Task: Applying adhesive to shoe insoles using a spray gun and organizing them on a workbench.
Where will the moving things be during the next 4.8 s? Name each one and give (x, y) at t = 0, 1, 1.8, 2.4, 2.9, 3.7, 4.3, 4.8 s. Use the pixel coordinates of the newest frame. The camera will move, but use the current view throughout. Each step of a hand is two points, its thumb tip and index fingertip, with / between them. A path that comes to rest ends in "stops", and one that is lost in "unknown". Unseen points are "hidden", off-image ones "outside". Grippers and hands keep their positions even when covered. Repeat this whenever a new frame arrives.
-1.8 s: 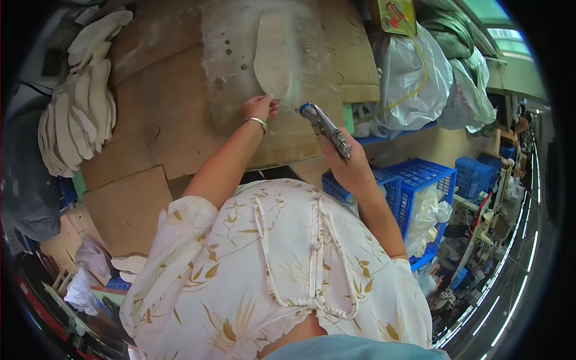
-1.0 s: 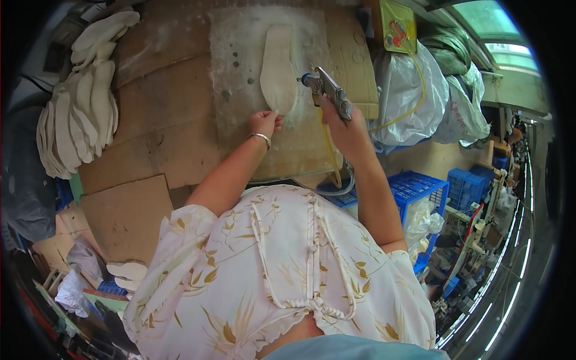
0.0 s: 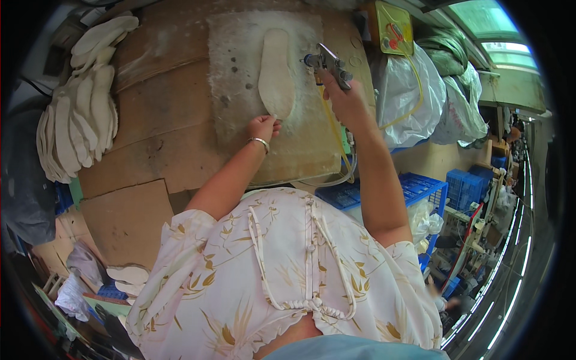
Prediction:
metal spray gun: (330, 65) (327, 135) (330, 50) (342, 99) (355, 112) (247, 158) (226, 160) (248, 153)
white shoe insole: (276, 74) (276, 75) (275, 75) (277, 74) (205, 111) (108, 265) (120, 256) (118, 260)
left hand: (274, 116)/(274, 119) (273, 115)/(273, 118) (274, 116)/(274, 119) (271, 115)/(272, 115) (189, 131)/(189, 133) (119, 264)/(124, 269) (146, 250)/(146, 253) (102, 173)/(100, 176)
right hand: (323, 72)/(328, 91) (324, 147)/(328, 151) (322, 61)/(325, 75) (338, 115)/(340, 120) (362, 126)/(349, 123) (257, 169)/(254, 165) (233, 169)/(234, 168) (252, 164)/(254, 169)

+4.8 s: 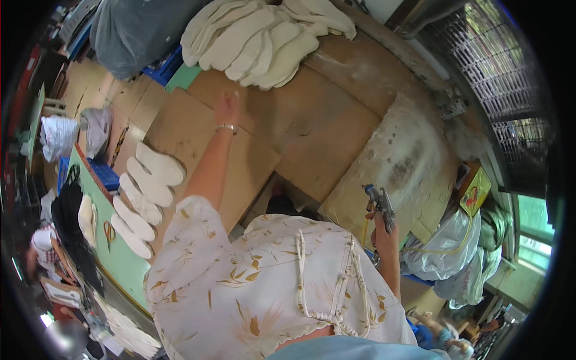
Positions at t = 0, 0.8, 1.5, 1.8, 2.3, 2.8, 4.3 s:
metal spray gun: (381, 204) (395, 230) (414, 270) (437, 256) (443, 211) (449, 200) (445, 206)
white shoe insole: hidden (290, 35) (403, 157) (398, 163) stops
left hand: (234, 95)/(226, 93) (274, 37)/(273, 38) (386, 172)/(384, 169) (376, 184)/(372, 183) (378, 192)/(374, 193) stops
right hand: (379, 213)/(372, 216) (389, 236)/(384, 236) (409, 275)/(405, 270) (431, 264)/(425, 261) (437, 215)/(432, 219) (444, 202)/(436, 209) (438, 211)/(433, 218)

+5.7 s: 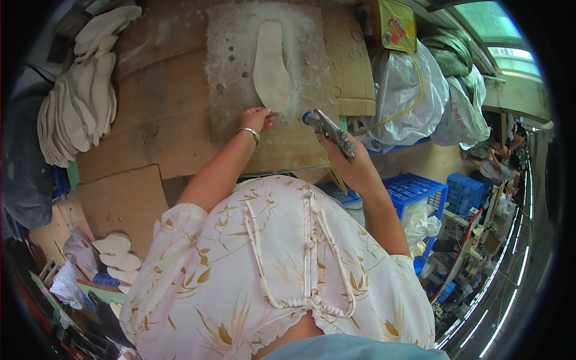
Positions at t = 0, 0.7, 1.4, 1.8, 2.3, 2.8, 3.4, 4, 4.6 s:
metal spray gun: (330, 130) (328, 113) (359, 88) (295, 110) (232, 136) (210, 141) (219, 143) (222, 145) (240, 131)
white shoe insole: (271, 67) (271, 67) (249, 74) (84, 182) (99, 226) (100, 226) (70, 241) (104, 221) (102, 227)
left hand: (268, 109)/(267, 110) (267, 110)/(267, 110) (237, 86)/(237, 84) (82, 204)/(83, 202) (114, 225)/(115, 227) (110, 225)/(111, 225) (78, 247)/(77, 248) (125, 213)/(125, 214) (105, 192)/(103, 194)
right hand: (327, 145)/(331, 147) (324, 127)/(328, 130) (361, 102)/(350, 97) (303, 122)/(297, 120) (240, 147)/(242, 145) (217, 150)/(223, 152) (225, 153)/(234, 158) (229, 153)/(236, 159) (245, 142)/(249, 147)

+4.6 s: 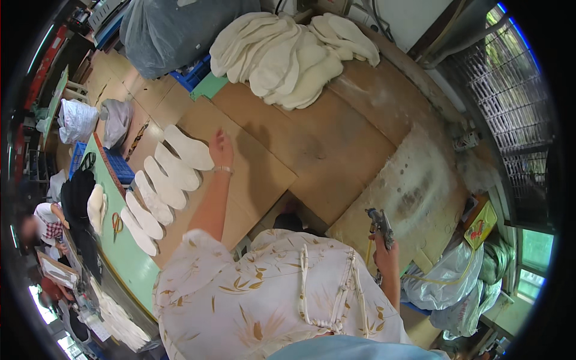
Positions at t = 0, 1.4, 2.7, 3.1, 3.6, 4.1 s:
metal spray gun: (381, 225) (386, 241) (441, 286) (445, 248) (456, 225) (441, 240)
white shoe insole: hidden (264, 65) (408, 191) (409, 194) (410, 195) hidden
left hand: (227, 134)/(220, 131) (246, 55)/(246, 57) (388, 216)/(384, 214) (388, 220)/(385, 223) (388, 223)/(385, 226) unknown
right hand: (379, 234)/(374, 237) (380, 251)/(379, 250) (435, 290)/(430, 288) (439, 254)/(435, 256) (449, 229)/(444, 235) (436, 245)/(431, 251)

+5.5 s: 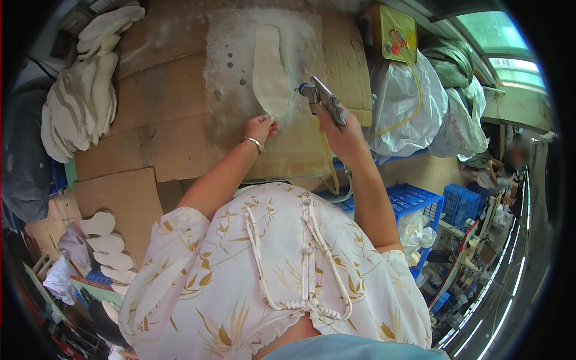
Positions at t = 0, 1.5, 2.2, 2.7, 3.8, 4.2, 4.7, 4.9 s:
metal spray gun: (325, 99) (328, 119) (327, 107) (338, 80) (254, 149) (229, 159) (232, 153) (246, 150)
white shoe insole: (269, 72) (269, 72) (270, 71) (270, 71) (53, 209) (85, 204) (91, 202) (91, 202)
left hand: (272, 117)/(274, 119) (271, 116)/(274, 118) (271, 117)/(274, 119) (273, 117)/(275, 119) (57, 207)/(55, 203) (99, 194)/(99, 192) (117, 187)/(117, 186) (120, 172)/(121, 170)
right hand: (320, 111)/(324, 119) (322, 136)/(326, 138) (322, 121)/(327, 126) (330, 97)/(331, 102) (259, 160)/(260, 157) (234, 170)/(238, 168) (236, 164)/(241, 166) (249, 163)/(251, 164)

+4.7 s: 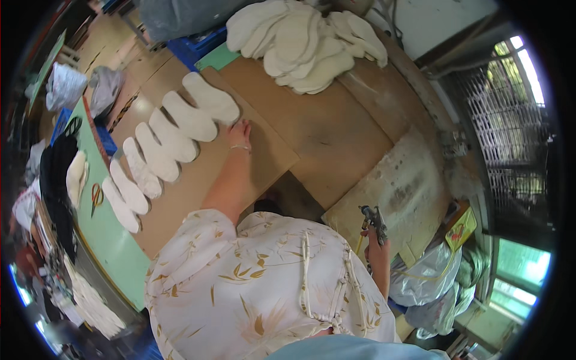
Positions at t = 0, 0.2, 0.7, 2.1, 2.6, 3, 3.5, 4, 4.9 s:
metal spray gun: (375, 221) (379, 227) (381, 241) (395, 283) (423, 269) (412, 261) (428, 247) (406, 214) (402, 227)
white shoe insole: hidden hidden (294, 32) (407, 185) (397, 193) (395, 194) (397, 193) (395, 193) (395, 188)
left hand: (240, 121)/(239, 120) (268, 122)/(268, 122) (285, 52)/(282, 58) (392, 198)/(389, 196) (375, 212)/(371, 213) (373, 212)/(370, 214) (377, 206)/(372, 202) (400, 177)/(398, 173) (400, 170)/(398, 169)
right hand: (374, 229)/(369, 232) (375, 234)/(370, 235) (377, 246)/(371, 246) (389, 288)/(385, 287) (418, 274)/(415, 273) (407, 267)/(404, 269) (420, 248)/(416, 250) (397, 211)/(403, 218) (388, 222)/(401, 233)

